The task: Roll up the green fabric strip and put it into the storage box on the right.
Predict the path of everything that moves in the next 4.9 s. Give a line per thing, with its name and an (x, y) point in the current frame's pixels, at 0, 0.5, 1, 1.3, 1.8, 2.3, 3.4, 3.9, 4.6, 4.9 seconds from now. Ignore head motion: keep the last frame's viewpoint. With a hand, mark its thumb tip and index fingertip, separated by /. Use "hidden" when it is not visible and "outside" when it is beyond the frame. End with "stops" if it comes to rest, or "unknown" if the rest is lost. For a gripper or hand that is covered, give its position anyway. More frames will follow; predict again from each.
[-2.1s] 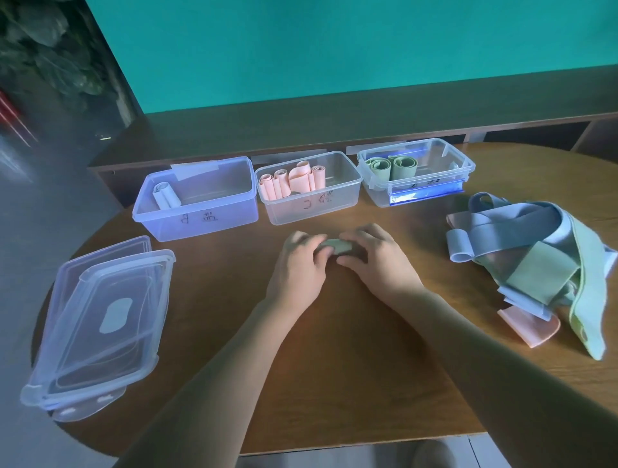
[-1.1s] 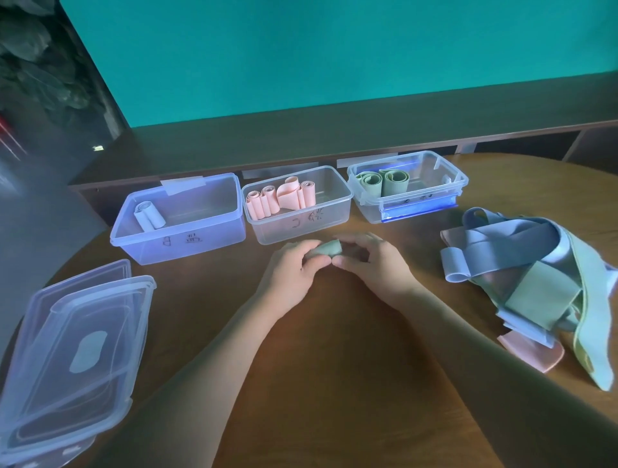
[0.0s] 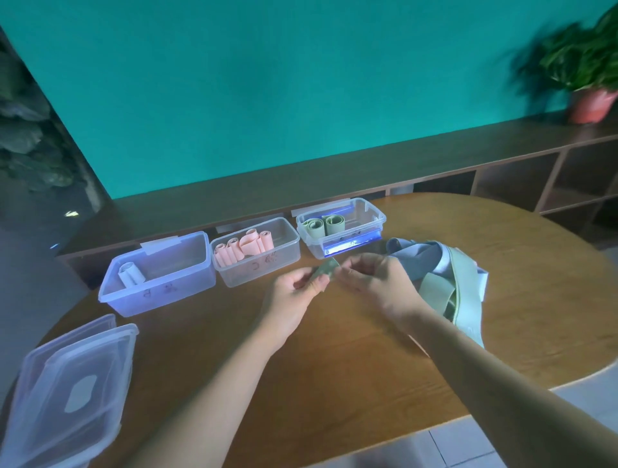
green fabric strip: (324, 269) (338, 253) (344, 221) (346, 211) (353, 217) (347, 219) stops
left hand: (328, 273)/(331, 275) (338, 257)/(341, 250) (340, 221)/(340, 218) (342, 211)/(337, 209) (345, 231)/(340, 235) (345, 234)/(341, 235) (344, 233)/(339, 237) (342, 233)/(340, 236) (342, 232)/(337, 227) (339, 233)/(333, 222)
right hand: (336, 268)/(340, 278) (354, 254)/(354, 234) (351, 217)/(350, 215) (356, 207)/(354, 207) (356, 209)/(353, 210) (343, 217)/(347, 209) (346, 214)/(346, 209) (346, 214)/(349, 209) (358, 208)/(367, 203) (367, 206)/(365, 204)

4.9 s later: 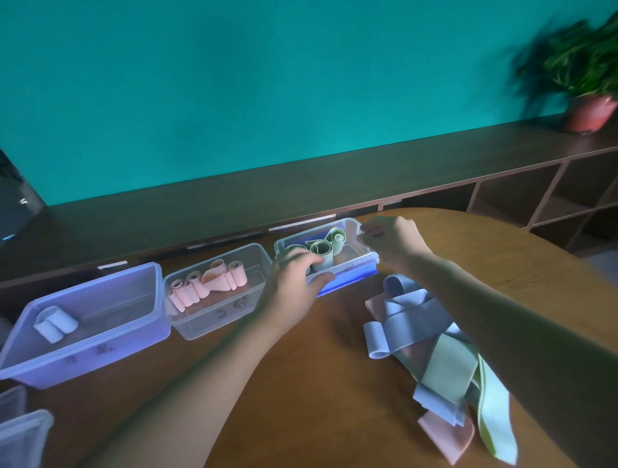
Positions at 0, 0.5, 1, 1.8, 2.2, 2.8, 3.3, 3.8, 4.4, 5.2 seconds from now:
green fabric strip: (336, 239) (336, 239) (336, 239) (336, 239) (336, 239) (340, 245) (338, 242) (336, 244) (353, 228) (339, 244)
left hand: (329, 274)/(320, 258) (378, 363)/(363, 342) (411, 393)/(398, 370) (389, 347)/(371, 335) (356, 293)/(354, 281) (337, 249)/(332, 240) (329, 254)/(324, 244) (329, 252)/(325, 247) (325, 251)/(322, 250) (322, 249)/(321, 250)
right hand: (363, 238)/(360, 235) (420, 324)/(416, 325) (459, 387)/(454, 378) (445, 390)/(443, 381) (386, 285)/(392, 291) (337, 249)/(354, 235) (342, 243)/(339, 230) (336, 242)/(333, 233) (358, 232)/(349, 222) (340, 237)/(337, 232)

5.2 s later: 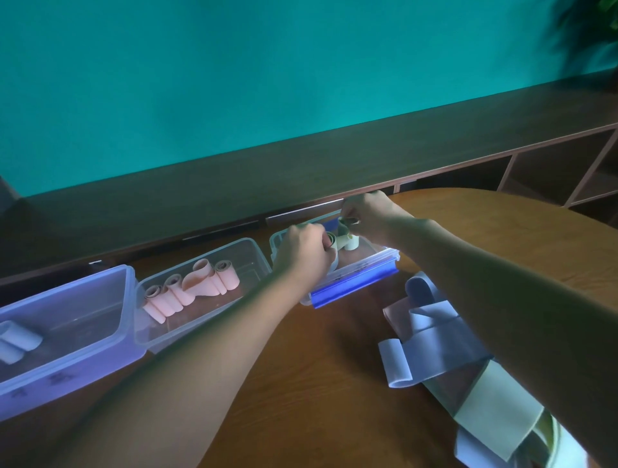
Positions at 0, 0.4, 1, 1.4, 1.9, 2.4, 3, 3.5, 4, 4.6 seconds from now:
green fabric strip: (571, 452) (571, 452) (571, 452) (571, 452) (571, 452) (571, 452) (571, 452) outside outside hidden
left hand: (328, 244)/(327, 245) (332, 244)/(328, 245) (334, 247)/(327, 248) (333, 246)/(329, 246) (340, 250)/(328, 247) (346, 244)/(331, 240) (391, 334)/(379, 322) outside outside unknown
right hand: (350, 227)/(346, 221) (348, 231)/(349, 219) (336, 227)/(352, 226) (346, 224)/(351, 227) (344, 226)/(348, 222) (358, 219)/(370, 217) (445, 304)/(447, 318) outside outside unknown

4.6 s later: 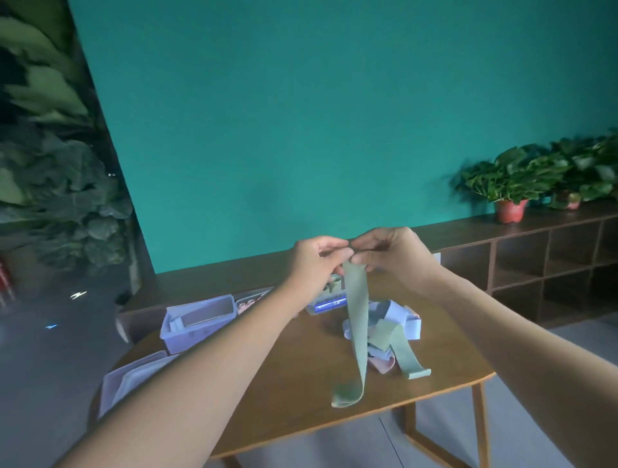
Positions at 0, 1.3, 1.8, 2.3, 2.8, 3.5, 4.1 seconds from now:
green fabric strip: (357, 323) (273, 348) (279, 374) (281, 379) stops
left hand: (346, 254)/(346, 249) (267, 352)/(266, 349) (280, 419)/(277, 415) (277, 425)/(276, 426) (278, 425)/(274, 424) (279, 427)/(278, 427) (275, 416)/(280, 419)
right hand: (352, 262)/(353, 251) (274, 351)/(274, 347) (285, 414)/(288, 410) (292, 425)/(294, 424) (290, 424)/(296, 420) (287, 428)/(288, 424) (289, 415)/(294, 414)

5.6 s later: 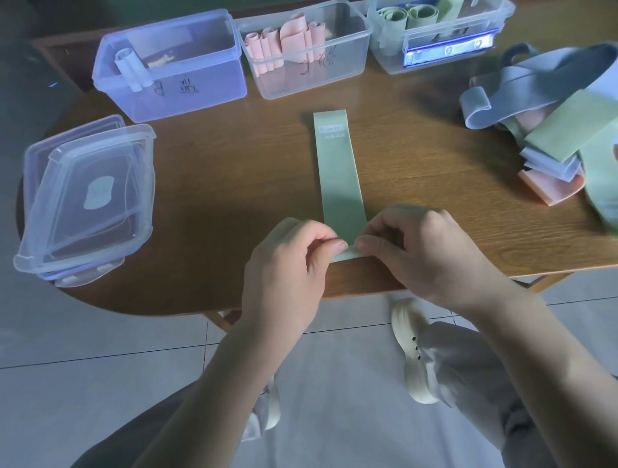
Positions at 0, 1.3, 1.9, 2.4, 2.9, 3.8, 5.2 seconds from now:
green fabric strip: (339, 183) (339, 176) (339, 173) (339, 165) (339, 155) (338, 152) (335, 136)
left hand: (336, 237)/(331, 240) (340, 244)/(339, 233) (338, 234)/(333, 224) (333, 214)/(332, 214) (341, 204)/(330, 193) (334, 191)/(331, 184) (327, 152)/(324, 140)
right hand: (357, 240)/(366, 244) (355, 251)/(355, 244) (356, 226)/(357, 224) (352, 221)/(356, 214) (348, 222)/(354, 206) (354, 195)/(353, 183) (347, 152)/(348, 143)

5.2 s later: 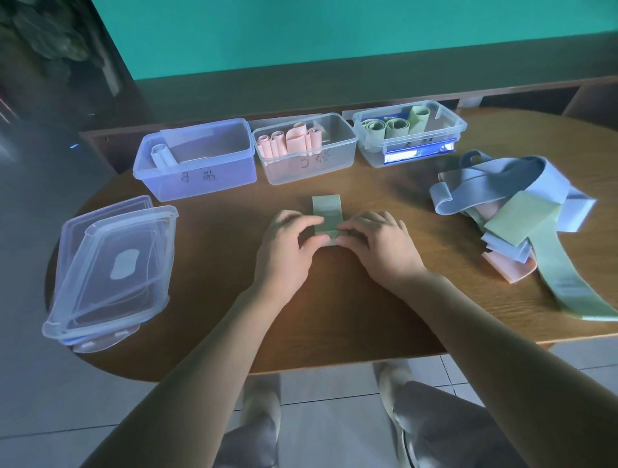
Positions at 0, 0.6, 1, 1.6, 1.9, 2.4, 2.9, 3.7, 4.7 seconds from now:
green fabric strip: (328, 220) (328, 215) (327, 214) (328, 209) (329, 207) (329, 200) (334, 192) (330, 186) (400, 117)
left hand: (322, 233)/(319, 223) (325, 228)/(318, 215) (323, 214)/(324, 214) (328, 223)/(324, 207) (322, 202)/(320, 195) (324, 206)/(324, 193) (322, 193)/(326, 188) (325, 188)/(324, 176) (372, 136)/(362, 124)
right hand: (338, 233)/(340, 225) (340, 219)/(339, 223) (336, 226)/(334, 211) (336, 209)/(334, 207) (329, 217)/(332, 201) (333, 208)/(335, 195) (338, 192)/(334, 189) (338, 192)/(336, 180) (411, 111)/(404, 110)

